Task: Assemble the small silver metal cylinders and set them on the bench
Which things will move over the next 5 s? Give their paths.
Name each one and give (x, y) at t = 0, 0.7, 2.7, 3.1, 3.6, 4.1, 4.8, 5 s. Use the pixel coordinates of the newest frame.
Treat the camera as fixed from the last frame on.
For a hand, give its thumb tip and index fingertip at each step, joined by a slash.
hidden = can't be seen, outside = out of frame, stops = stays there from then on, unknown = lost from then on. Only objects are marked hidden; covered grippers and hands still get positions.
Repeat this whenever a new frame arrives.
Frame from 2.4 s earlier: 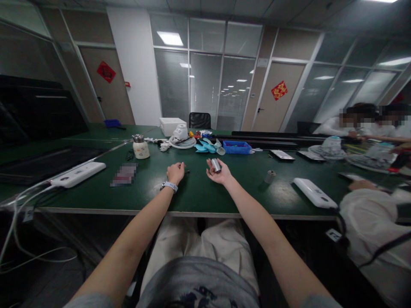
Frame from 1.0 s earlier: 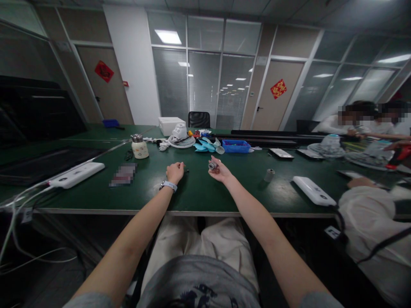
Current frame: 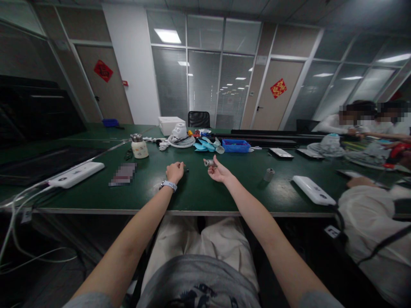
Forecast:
silver metal cylinder: (209, 163) (213, 159) hidden (233, 156) (256, 165) stops

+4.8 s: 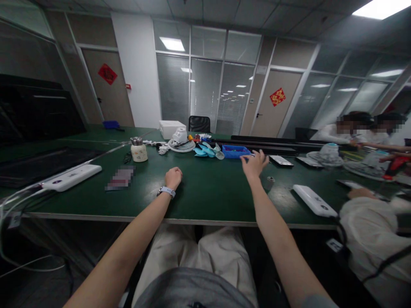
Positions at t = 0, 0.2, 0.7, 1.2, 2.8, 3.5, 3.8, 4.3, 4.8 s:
silver metal cylinder: (270, 182) (270, 182) (269, 182) (269, 182) (196, 172) (205, 169) (207, 167) (212, 164) (214, 165)
right hand: (241, 157)/(241, 158) (262, 164)/(263, 166) (260, 167)/(261, 169) (263, 185)/(265, 178) (190, 176)/(193, 171) (204, 168)/(204, 167) (212, 164)/(209, 165) (213, 162)/(213, 163) (212, 168)/(212, 160)

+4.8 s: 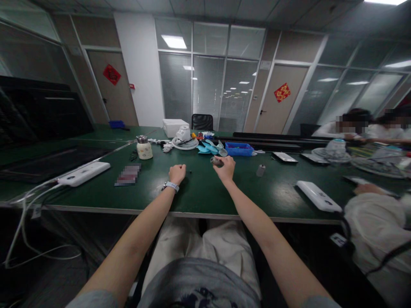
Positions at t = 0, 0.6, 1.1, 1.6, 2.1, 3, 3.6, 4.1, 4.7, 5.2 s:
silver metal cylinder: (261, 170) (261, 170) (261, 170) (261, 170) (261, 170) (261, 170) (261, 170) (261, 170) (241, 164) (202, 167)
silver metal cylinder: (217, 162) (213, 161) (217, 163) (244, 159) (272, 176) stops
small dark screw: (190, 171) (190, 171) (190, 171) (190, 171) (190, 171) (189, 171) (271, 164) hidden hidden hidden
left hand: (183, 166)/(185, 171) (184, 166)/(185, 171) (184, 166)/(185, 171) (184, 166)/(186, 171) (185, 166)/(186, 172) (184, 166)/(186, 172) (185, 166)/(186, 171) (185, 166)/(186, 172) (188, 165)/(189, 171) (200, 166)/(200, 164)
right hand: (215, 164)/(215, 157) (210, 164)/(212, 157) (219, 156)/(217, 160) (237, 155)/(245, 154) (270, 171)/(278, 170) (187, 171)/(190, 171) (272, 164)/(275, 165) (269, 168)/(274, 165) (236, 166)/(241, 156) (198, 170)/(199, 158)

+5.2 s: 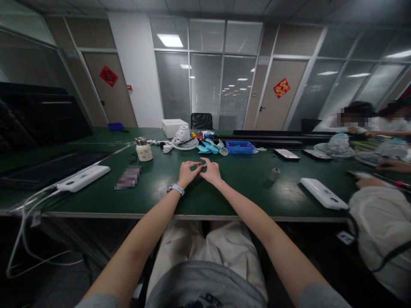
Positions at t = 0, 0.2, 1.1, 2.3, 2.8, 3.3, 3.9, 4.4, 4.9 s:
silver metal cylinder: (204, 168) (204, 169) (207, 167) (218, 167) (218, 166) (217, 167) (217, 167) (214, 166) (258, 164)
left hand: (201, 166)/(201, 165) (201, 164)/(201, 165) (186, 166)/(186, 172) (183, 170)/(186, 170) stops
right hand: (199, 171)/(200, 159) (198, 173)/(201, 162) (206, 165)/(204, 167) (219, 161)/(212, 164) (220, 161)/(213, 164) (219, 160)/(214, 164) (219, 162)/(213, 165) (210, 169)/(215, 163) (252, 167)/(258, 162)

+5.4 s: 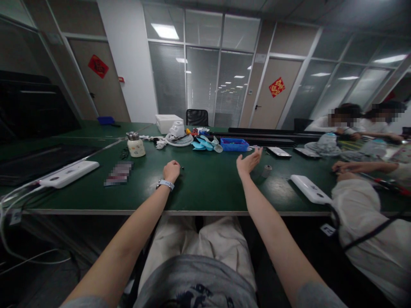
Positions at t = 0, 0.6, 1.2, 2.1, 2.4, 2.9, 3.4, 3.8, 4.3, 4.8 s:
silver metal cylinder: (266, 171) (266, 171) hidden hidden hidden (265, 171) (197, 162) (193, 166) (193, 166) (205, 161)
small dark screw: (184, 169) (182, 167) (255, 158) hidden hidden hidden hidden hidden hidden hidden
left hand: (176, 168)/(180, 168) (175, 166)/(179, 167) (176, 167)/(180, 167) (176, 167)/(180, 168) (176, 167)/(180, 168) (177, 167)/(181, 167) (185, 161)/(188, 161) (191, 161)/(190, 160) (182, 162)/(180, 164) (179, 160)/(178, 166)
right hand: (240, 157)/(251, 149) (183, 165)/(186, 167) (256, 156)/(259, 159) (258, 158)/(259, 159) (256, 164)/(267, 158) (262, 171)/(263, 165) (192, 169)/(196, 157) (187, 171)/(190, 160) (187, 171)/(192, 163) (206, 157)/(203, 158)

